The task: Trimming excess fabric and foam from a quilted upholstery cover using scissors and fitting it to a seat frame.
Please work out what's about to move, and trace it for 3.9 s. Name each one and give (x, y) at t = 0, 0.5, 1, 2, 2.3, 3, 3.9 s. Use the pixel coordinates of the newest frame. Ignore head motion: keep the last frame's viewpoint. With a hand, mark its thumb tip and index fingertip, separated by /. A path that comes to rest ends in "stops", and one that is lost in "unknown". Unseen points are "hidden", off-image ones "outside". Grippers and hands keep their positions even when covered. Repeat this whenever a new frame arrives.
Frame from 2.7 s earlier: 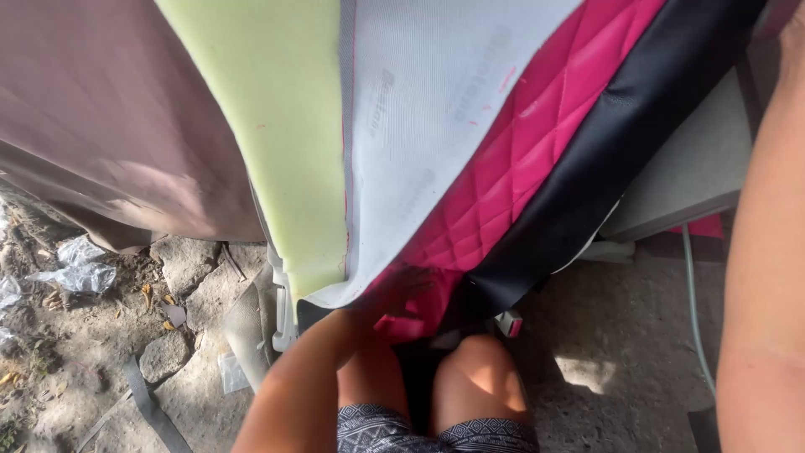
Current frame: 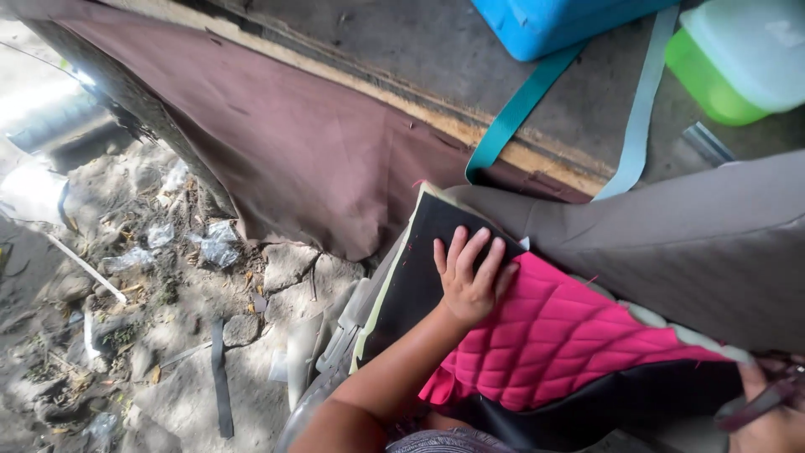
pink and black quilted seat cover: (541, 330) (541, 322) (538, 315) (506, 324) (513, 322) stops
large scissors with maroon handles: hidden (792, 390) (777, 342) (582, 299) (632, 290) (603, 288) (623, 290)
left hand: (514, 266)/(504, 242) (531, 255)/(509, 228) (526, 252)/(518, 227) (516, 260)/(495, 249) (516, 261)/(489, 249) (517, 260)/(489, 243) (515, 259)/(489, 233)

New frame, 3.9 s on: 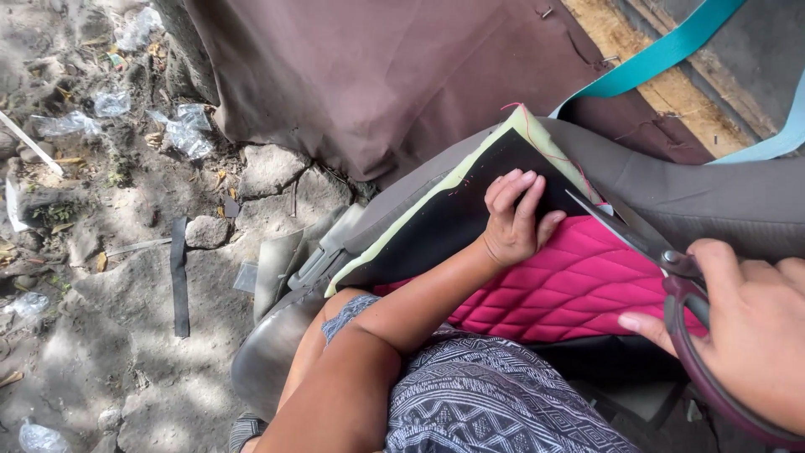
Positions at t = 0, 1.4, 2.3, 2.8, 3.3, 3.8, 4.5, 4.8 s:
large scissors with maroon handles: (677, 267) (622, 225) (616, 178) (606, 189) (627, 185) (604, 163) (576, 173) (560, 170)
left hand: (559, 215)/(540, 182) (557, 214)/(538, 184) (564, 215)/(546, 183) (569, 217)/(547, 194) (570, 221)/(560, 194) (570, 215)/(565, 185) stops
right hand: (622, 324)/(697, 263) (583, 280)/(658, 233) (583, 239)/(644, 163) (636, 173)/(632, 160) (632, 209)/(639, 166) (589, 220)/(623, 135) (572, 183)/(578, 140) (559, 184)/(569, 140)

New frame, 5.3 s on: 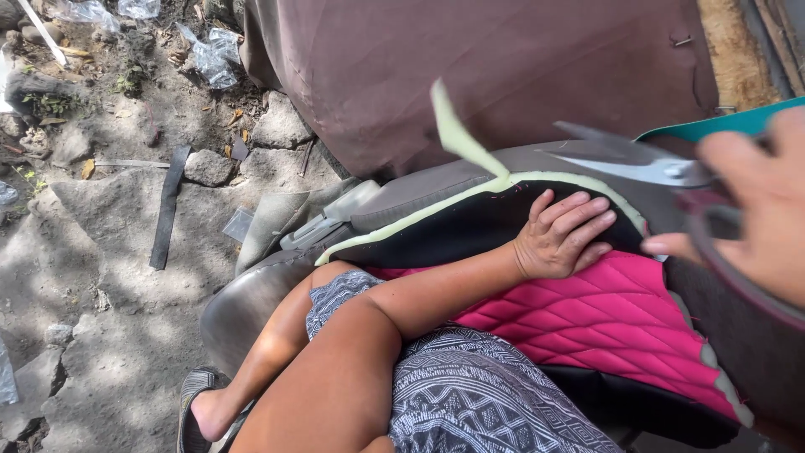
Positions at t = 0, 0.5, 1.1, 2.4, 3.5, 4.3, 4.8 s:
large scissors with maroon handles: (692, 179) (729, 277) hidden (675, 238) (625, 195) (634, 200) (598, 189)
left hand: (608, 246)/(612, 217) (605, 246)/(595, 232) (597, 247)/(591, 227) (603, 246)/(599, 220) (604, 245)/(604, 219) (608, 257)/(606, 225) (611, 259)/(603, 229)
right hand: (643, 250)/(718, 178) (680, 332)/(767, 272) unknown

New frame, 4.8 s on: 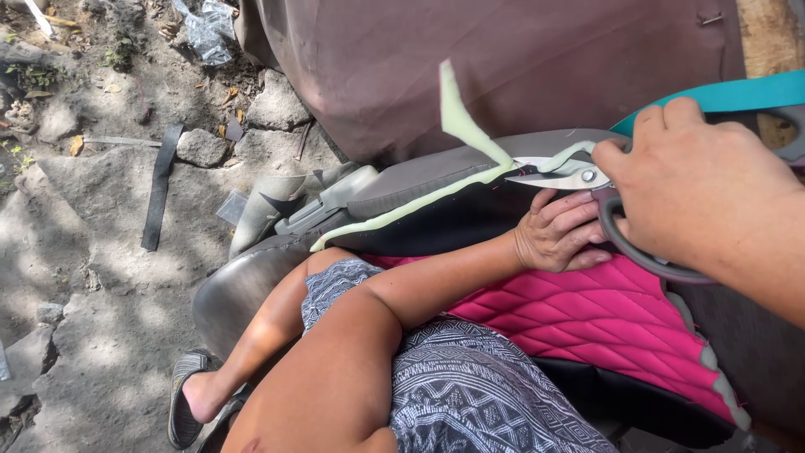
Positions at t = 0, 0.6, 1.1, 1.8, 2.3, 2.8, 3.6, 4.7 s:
pink and black quilted seat cover: (560, 299) (561, 302) (562, 303) (561, 300) (576, 292) (578, 295) (572, 315) (565, 314)
large scissors with maroon handles: (601, 184) (569, 175) (558, 175) (582, 146) (639, 184) (652, 168) (711, 212) (684, 207)
pale green foam offcut strip: (460, 123) (460, 123) (460, 123) (487, 103) (525, 100) (550, 80) (533, 144) (436, 223)
left hand: (610, 256)/(604, 225) (612, 256)/(600, 224) (615, 255)/(605, 225) (618, 250)/(613, 216) (612, 223)/(605, 190) (592, 188)/(570, 167) (633, 272)/(649, 240) (628, 275)/(624, 226)
right hand: (623, 209)/(635, 164) (594, 174)/(589, 151) (576, 177)/(572, 148) (616, 172)/(631, 150) (651, 219)/(700, 176) (655, 204)/(712, 151) (686, 258)/(744, 188) (704, 234)/(725, 174)

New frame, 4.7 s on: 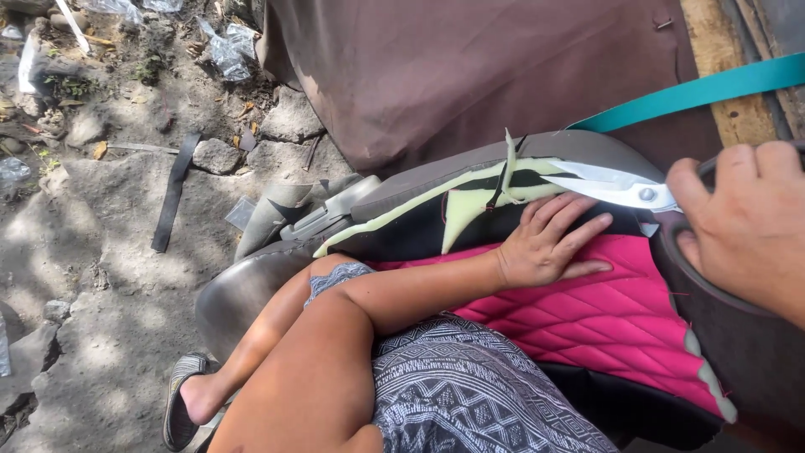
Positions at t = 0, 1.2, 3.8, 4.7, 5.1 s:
pink and black quilted seat cover: (553, 302) (552, 298) (604, 309) (597, 329) (600, 331)
large scissors with maroon handles: (662, 201) (623, 165) hidden outside (668, 452)
left hand: (612, 266)/(606, 217) (541, 213)/(535, 197) (617, 247)/(614, 212) (603, 254)/(593, 211) (601, 251)/(591, 210)
right hand: (681, 227)/(696, 169) (634, 198)/(664, 155) (782, 400)/outside (658, 402)/(691, 437) (643, 402)/(679, 438)

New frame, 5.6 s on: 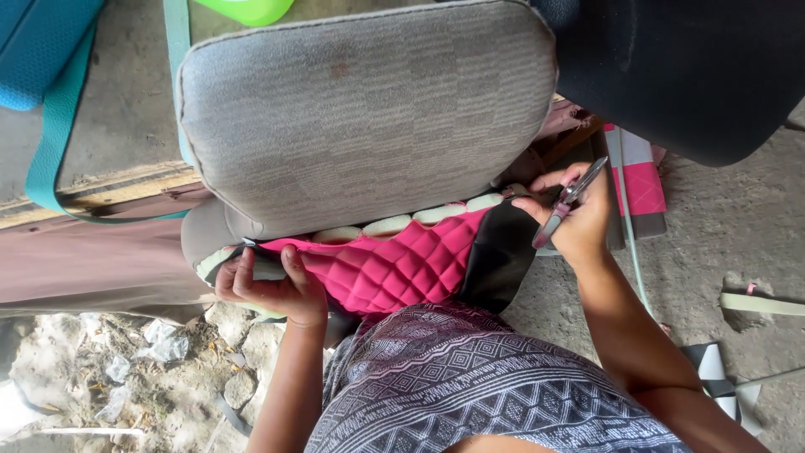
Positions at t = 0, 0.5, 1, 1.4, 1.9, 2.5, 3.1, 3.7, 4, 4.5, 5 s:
pink and black quilted seat cover: (390, 264) (389, 266) (387, 267) (385, 268) (385, 277) (379, 272) (383, 273) (381, 267) (384, 264) (341, 301) (339, 337)
large scissors with maroon handles: (566, 204) (553, 202) (553, 187) (567, 178) (586, 178) (590, 174) (594, 169) (588, 166) (589, 167) (652, 146) (467, 218)
left hand: (293, 254)/(247, 254) (288, 254)/(243, 258) (272, 266)/(243, 258) (269, 256)/(211, 252) (259, 267)/(258, 253) (269, 255)/(245, 286) (264, 242)/(235, 253) (274, 244)/(252, 253) (273, 241)/(246, 252) (269, 254)/(264, 253) (310, 297)/(305, 293)
right hand: (514, 198)/(561, 182) (502, 198)/(552, 178) (504, 193)/(553, 165) (514, 190)/(560, 159) (535, 169)/(559, 169) (543, 164)/(567, 160) (545, 160)/(573, 143) (539, 162)/(571, 134) (541, 161)/(575, 131) (638, 158)/(605, 108) (468, 253)/(490, 194)

